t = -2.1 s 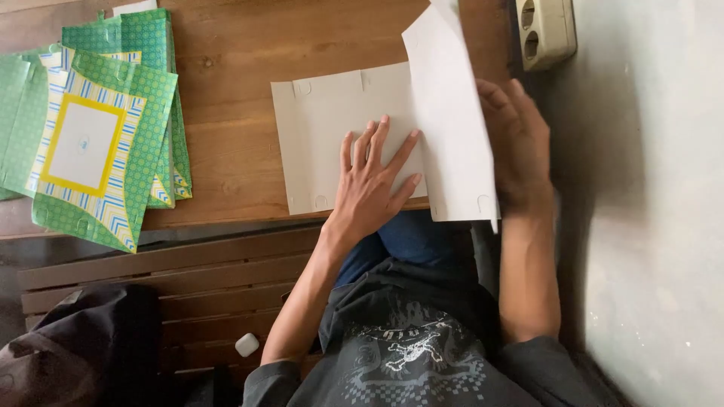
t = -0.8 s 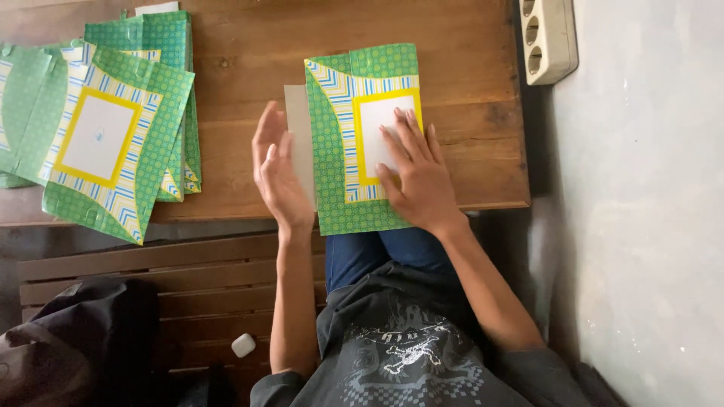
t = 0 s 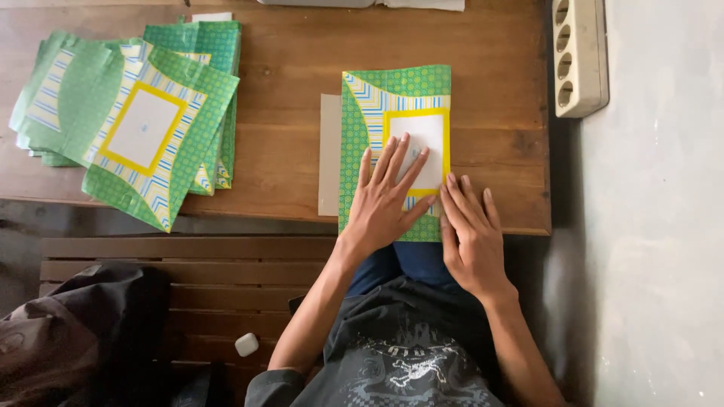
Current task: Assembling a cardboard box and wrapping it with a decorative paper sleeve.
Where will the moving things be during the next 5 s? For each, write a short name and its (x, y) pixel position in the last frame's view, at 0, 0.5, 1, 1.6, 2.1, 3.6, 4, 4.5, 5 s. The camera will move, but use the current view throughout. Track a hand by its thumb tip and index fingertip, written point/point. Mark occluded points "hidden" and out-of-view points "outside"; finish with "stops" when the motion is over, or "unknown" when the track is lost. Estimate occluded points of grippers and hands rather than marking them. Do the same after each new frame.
left hand: (436, 200)/(428, 151) (436, 200)/(432, 152) (438, 197)/(434, 152) (438, 199)/(434, 152) (436, 201)/(432, 154) (437, 199)/(431, 152) (439, 200)/(431, 153) (410, 204)/(402, 167) (351, 237)/(349, 248)
right hand: (443, 217)/(440, 185) (440, 187)/(441, 156) (437, 145)/(449, 106) (437, 226)/(444, 189) (441, 185)/(443, 151) (443, 186)/(441, 155) (438, 144)/(440, 110) (440, 205)/(437, 181) (440, 199)/(436, 178)

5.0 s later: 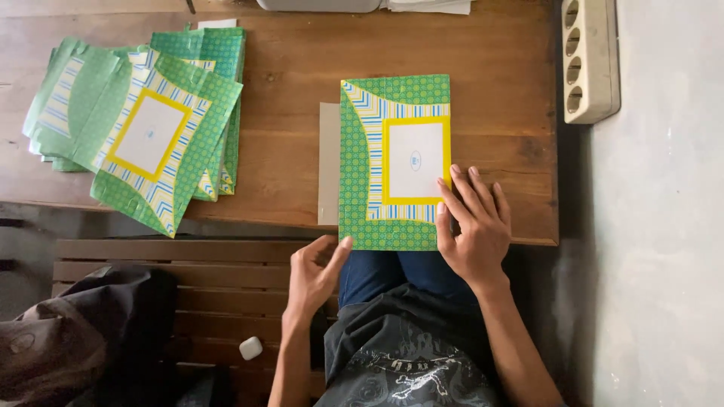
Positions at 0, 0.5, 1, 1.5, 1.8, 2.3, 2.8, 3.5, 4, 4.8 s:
green patterned cardboard box blank: (390, 162) (383, 152) (443, 167) (432, 169) (422, 165) (419, 159) (437, 162) (456, 161) (462, 160) (461, 155)
left hand: (351, 243)/(349, 254) (324, 220)/(332, 215) (459, 268)/(461, 226) (336, 186)/(299, 161) (329, 184)/(298, 162) (332, 190)/(302, 154) (364, 205)/(351, 160) (401, 222)/(403, 181) (422, 236)/(419, 183) (430, 230)/(422, 175)
right hand: (442, 206)/(438, 184) (452, 203)/(447, 177) (575, 215)/(565, 182) (542, 213)/(546, 185) (532, 187)/(539, 162) (392, 189)/(385, 159) (383, 185)/(375, 151) (471, 161)/(466, 130) (498, 157)/(491, 125) (407, 166)/(401, 139)

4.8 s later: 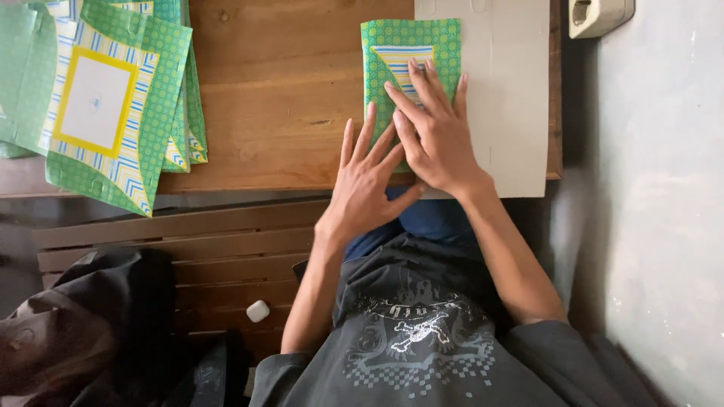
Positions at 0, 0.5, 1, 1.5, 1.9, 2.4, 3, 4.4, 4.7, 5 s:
left hand: (426, 183)/(414, 123) (368, 109)/(372, 66) (372, 112)/(379, 71) (366, 84)/(376, 53) (366, 84)/(379, 53) (363, 75)/(373, 51) (365, 63)/(368, 37) (365, 98)/(353, 62) (364, 54)/(341, 64) (373, 86)/(345, 82)
right hand: (395, 114)/(385, 83) (399, 120)/(388, 88) (381, 129)/(381, 89) (384, 127)/(382, 95) (378, 139)/(386, 95) (400, 130)/(402, 92) (390, 121)/(398, 72) stops

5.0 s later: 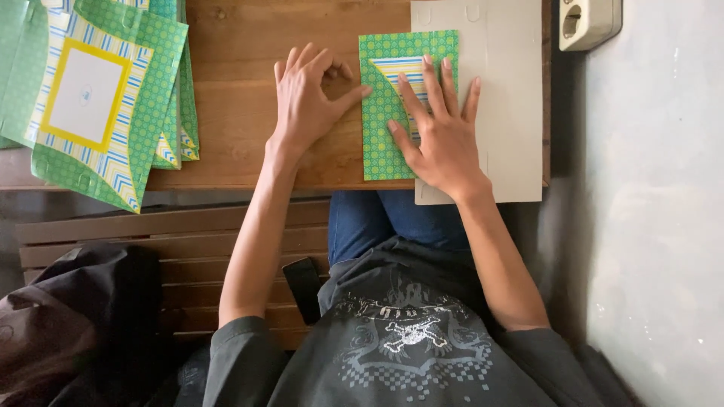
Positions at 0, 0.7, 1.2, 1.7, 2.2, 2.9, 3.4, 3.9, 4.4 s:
left hand: (372, 86)/(344, 82) (375, 143)/(343, 126) (369, 59)/(343, 53) (379, 141)/(344, 114) (372, 97)/(340, 86) (376, 122)/(340, 100) (375, 160)/(351, 126) (380, 192)/(355, 130) (429, 191)/(418, 119)
right hand: (389, 122)/(396, 73) (390, 121)/(398, 74) (390, 121)/(397, 72) (391, 122)/(401, 73) (390, 121)/(399, 73) (435, 101)/(459, 70) (434, 102)/(450, 75) (430, 90)/(452, 66) (450, 87)/(456, 62)

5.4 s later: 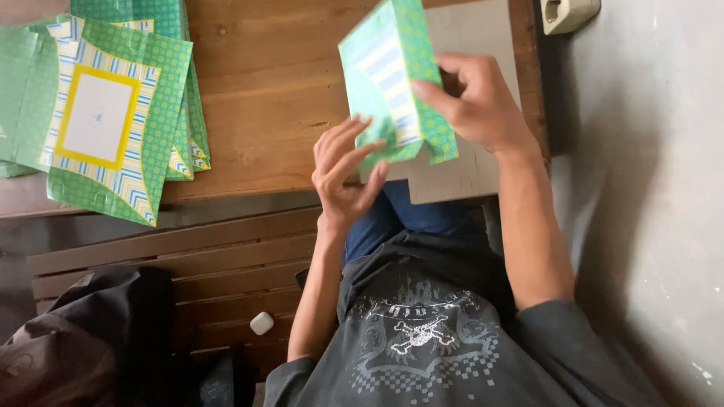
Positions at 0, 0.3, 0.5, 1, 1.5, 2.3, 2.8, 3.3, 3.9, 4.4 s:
green patterned cardboard box blank: (424, 96) (320, 87) (291, 75) (349, 76) (383, 107) (343, 107) stops
left hand: (388, 160)/(383, 143) (359, 185)/(272, 149) (320, 163)/(239, 136) (299, 177)/(319, 119) (432, 159)/(423, 111) (397, 150)/(407, 121) (313, 109)/(302, 73) (421, 127)/(411, 77) (419, 128)/(420, 86) (417, 129)/(417, 86)
right hand: (410, 84)/(409, 93) (318, 58)/(330, 72) (340, 28)/(316, 2) (474, 57)/(470, 35) (499, 89)/(498, 74) (426, 106)/(412, 79) (393, 132)/(385, 105) (440, 102)/(427, 80) (445, 116)/(428, 95) (427, 159)/(421, 125)

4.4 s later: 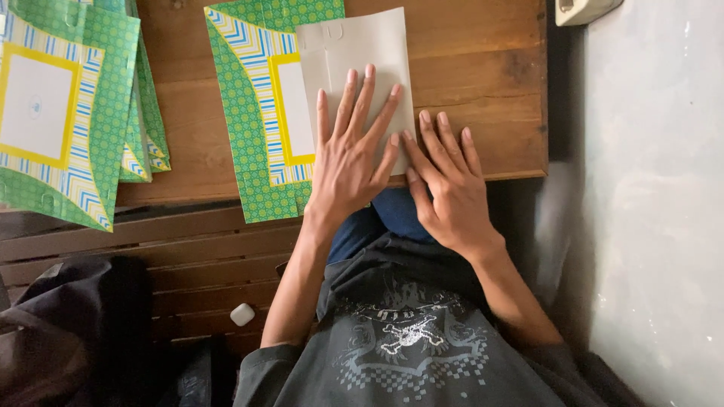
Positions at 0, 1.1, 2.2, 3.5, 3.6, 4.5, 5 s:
left hand: (398, 135)/(400, 86) (391, 133)/(385, 81) (392, 134)/(385, 82) (391, 134)/(384, 82) (391, 134)/(384, 82) (371, 113)/(309, 72) (360, 114)/(310, 61)
right hand: (409, 171)/(403, 131) (404, 106)/(406, 55) (404, 92)/(431, 35) (412, 137)/(438, 87) (410, 125)/(438, 74) (405, 97)/(437, 37) (410, 115)/(436, 63)

